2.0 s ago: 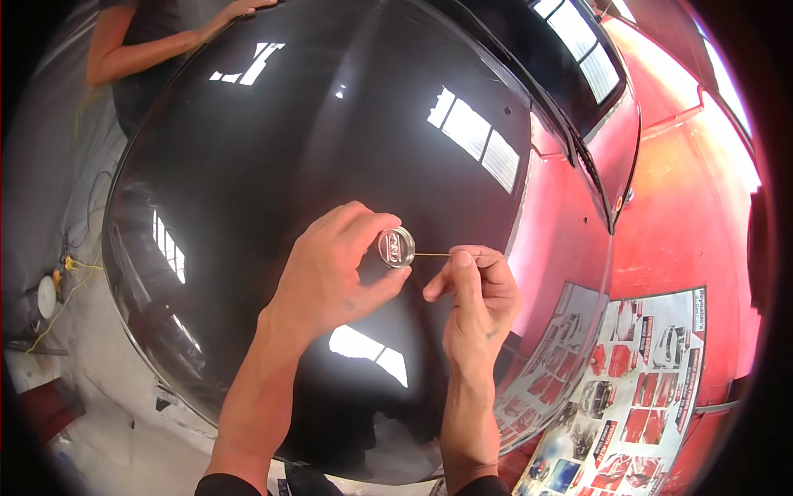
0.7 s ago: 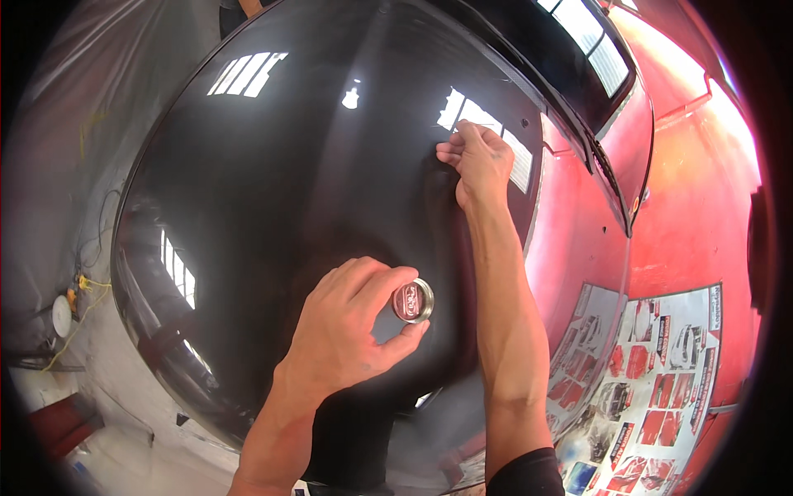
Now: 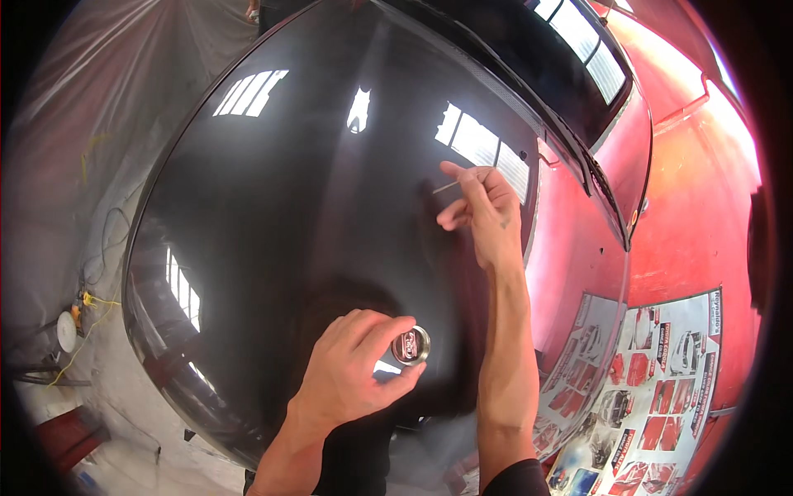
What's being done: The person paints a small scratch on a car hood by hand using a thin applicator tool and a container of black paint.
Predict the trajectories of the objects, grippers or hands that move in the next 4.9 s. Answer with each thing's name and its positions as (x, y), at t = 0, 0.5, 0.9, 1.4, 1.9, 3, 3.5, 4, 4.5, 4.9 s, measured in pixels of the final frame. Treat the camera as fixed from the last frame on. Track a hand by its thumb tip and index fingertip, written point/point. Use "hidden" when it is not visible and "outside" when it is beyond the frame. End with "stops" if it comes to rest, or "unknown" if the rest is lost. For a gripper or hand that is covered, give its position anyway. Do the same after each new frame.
small round metal paint container: (410, 345) (415, 351) (405, 344) (406, 349) (396, 345) (378, 308) (378, 311) (371, 318) stops
thin wooden applicator stick: (462, 180) (480, 210) (510, 204) (508, 208) (498, 291) (463, 410) (560, 283) (545, 242) (543, 237) (542, 236)
left hand: (412, 363)/(412, 323) (417, 370)/(415, 330) (403, 361)/(408, 321) (408, 366)/(408, 329) (400, 362)/(398, 325) (381, 325)/(381, 288) (380, 327)/(380, 290) (373, 336)/(372, 297) stops
right hand: (469, 170)/(460, 182) (489, 198)/(481, 209) (519, 200)/(510, 206) (513, 205)/(505, 210) (507, 287)/(496, 292) (469, 406)/(463, 410) (569, 282)/(557, 285) (548, 238)/(542, 241) (546, 235)/(537, 240) (545, 234)/(535, 240)

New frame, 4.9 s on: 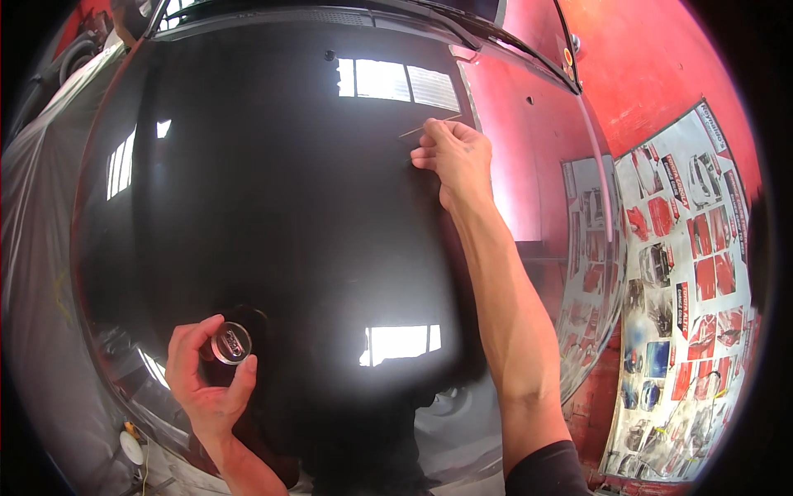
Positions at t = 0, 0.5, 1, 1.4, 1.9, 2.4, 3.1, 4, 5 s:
thin wooden applicator stick: (430, 125) (431, 127) (432, 127) (436, 125) (461, 125) (456, 127) (454, 126) (460, 128) (310, 363)
right hand: (432, 122)/(424, 135) (433, 122)/(426, 136) (432, 122)/(426, 136) (437, 122)/(432, 132) (462, 122)/(456, 130) (458, 124)/(449, 130) (455, 123)/(448, 132) (463, 122)/(455, 133) (312, 366)/(307, 367)

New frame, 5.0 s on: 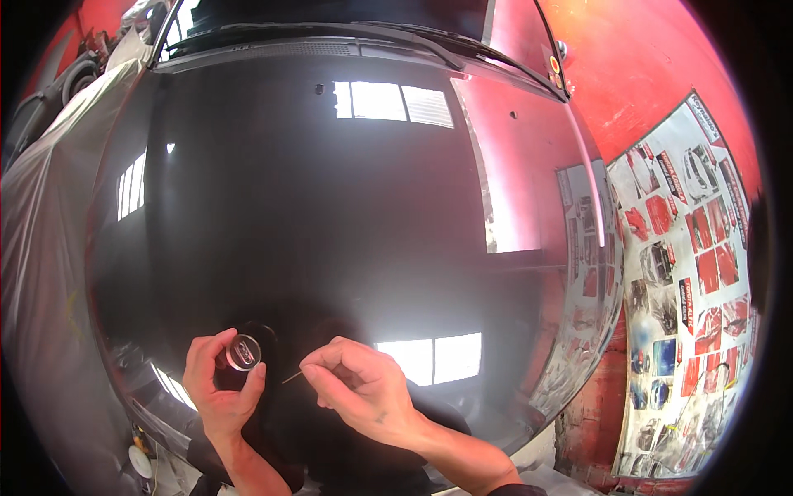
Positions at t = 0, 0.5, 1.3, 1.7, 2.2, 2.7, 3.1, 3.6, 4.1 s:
small round metal paint container: (243, 352) (251, 361) (263, 363) (279, 361) (275, 363) (256, 360) (257, 360) (251, 359) (247, 362)
thin wooden applicator stick: (310, 368) (304, 382) (301, 378) (323, 380) (316, 381) (312, 378) (393, 302) (474, 183) (450, 163)
left hand: (259, 366)/(230, 335) (266, 374)/(239, 341) (281, 375)/(255, 339) (297, 375)/(269, 336) (290, 376)/(263, 339) (269, 375)/(245, 340) (269, 376)/(244, 340) (263, 377)/(238, 341) (264, 378)/(234, 344)
right hand: (311, 371)/(307, 372) (300, 387)/(294, 376) (295, 394)/(281, 378) (315, 376)/(308, 370) (306, 386)/(301, 377) (307, 381)/(304, 368) (403, 299)/(396, 305) (483, 177)/(473, 186) (457, 156)/(450, 167)

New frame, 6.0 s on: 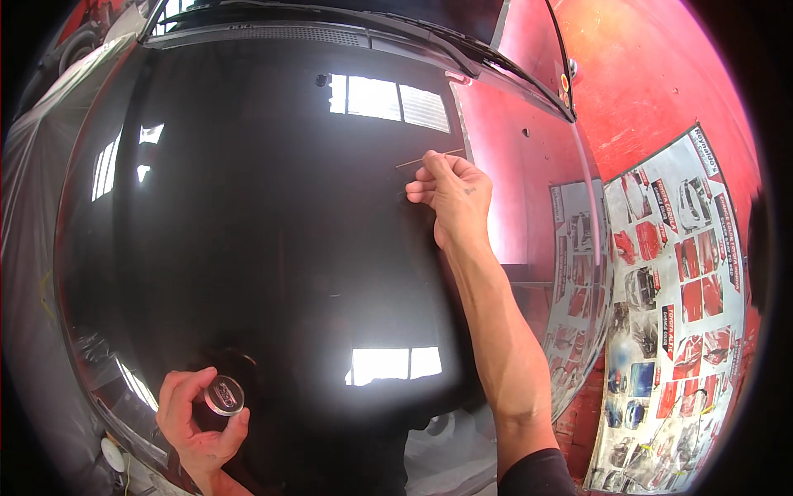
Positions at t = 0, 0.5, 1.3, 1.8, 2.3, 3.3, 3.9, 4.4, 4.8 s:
thin wooden applicator stick: (430, 157) (430, 158) (428, 154) (428, 156) (428, 156) (427, 156) (413, 153) stops
right hand: (432, 152)/(425, 165) (432, 152)/(424, 165) (431, 150)/(425, 162) (430, 150)/(423, 163) (432, 151)/(426, 164) (432, 150)/(427, 165) (415, 148)/(411, 162) unknown

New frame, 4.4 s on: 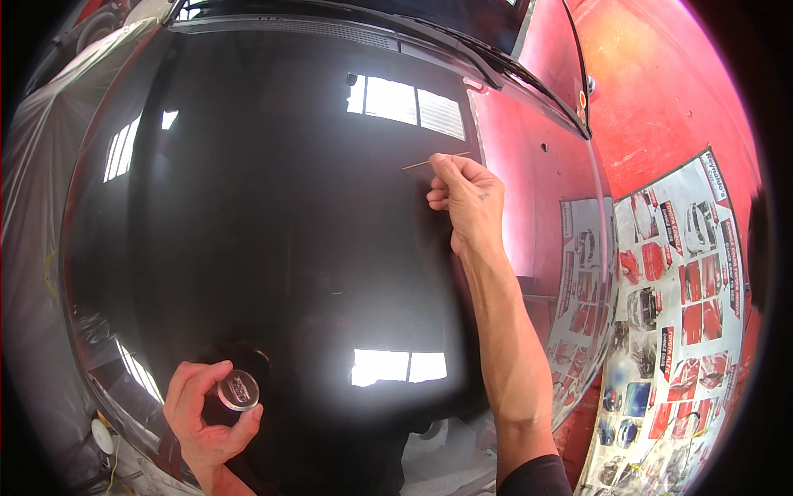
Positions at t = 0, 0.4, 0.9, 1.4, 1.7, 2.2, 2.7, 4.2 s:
small round metal paint container: (238, 389) (237, 390) (236, 383) (282, 348) (320, 285) (325, 309) (312, 293) (284, 287)
thin wooden applicator stick: (437, 159) (436, 159) (464, 180) (465, 432) (469, 436) (414, 454) (362, 479) (355, 473)
left hand: (258, 409)/(221, 369) (259, 409)/(222, 369) (252, 402)/(223, 362) (291, 367)/(278, 320) (323, 314)/(321, 260) (327, 334)/(329, 278) (311, 317)/(311, 266) (292, 305)/(284, 256)

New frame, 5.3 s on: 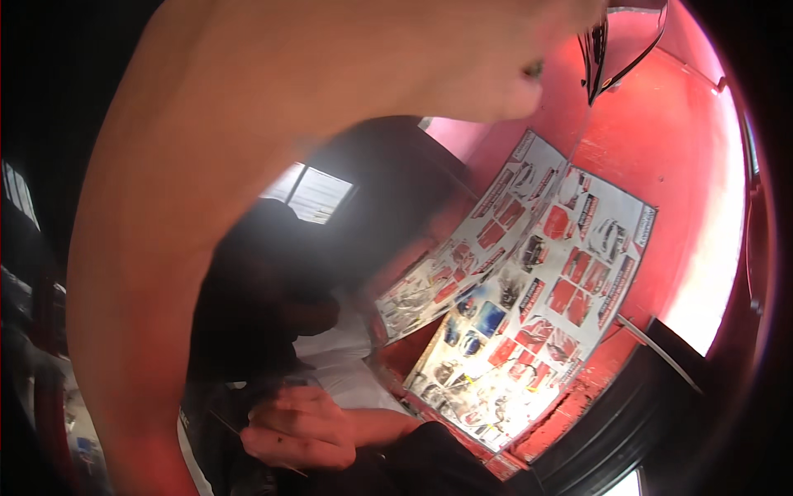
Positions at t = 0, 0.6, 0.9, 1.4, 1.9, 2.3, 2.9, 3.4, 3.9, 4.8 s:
small round metal paint container: (533, 68) (533, 65) (533, 64) (532, 62) (530, 63) (528, 63) (519, 68) (515, 67) (507, 64) (491, 50)
left hand: (538, 76)/(553, 45) (557, 123)/(583, 96) (554, 115)/(577, 93) (507, 89)/(533, 66) (464, 72)/(498, 42) (475, 82)/(515, 53) (441, 65)/(491, 27) (428, 68)/(485, 25) (431, 73)/(495, 32) (445, 64)/(520, 32)
right hand: (244, 427)/(248, 423) (284, 427)/(297, 426) (351, 401)/(361, 394) (480, 263)/(475, 268) (465, 267)/(463, 270) (470, 276)/(468, 277) (464, 277)/(464, 277) (451, 293)/(456, 289) (450, 281)/(456, 277) (458, 311)/(464, 310)

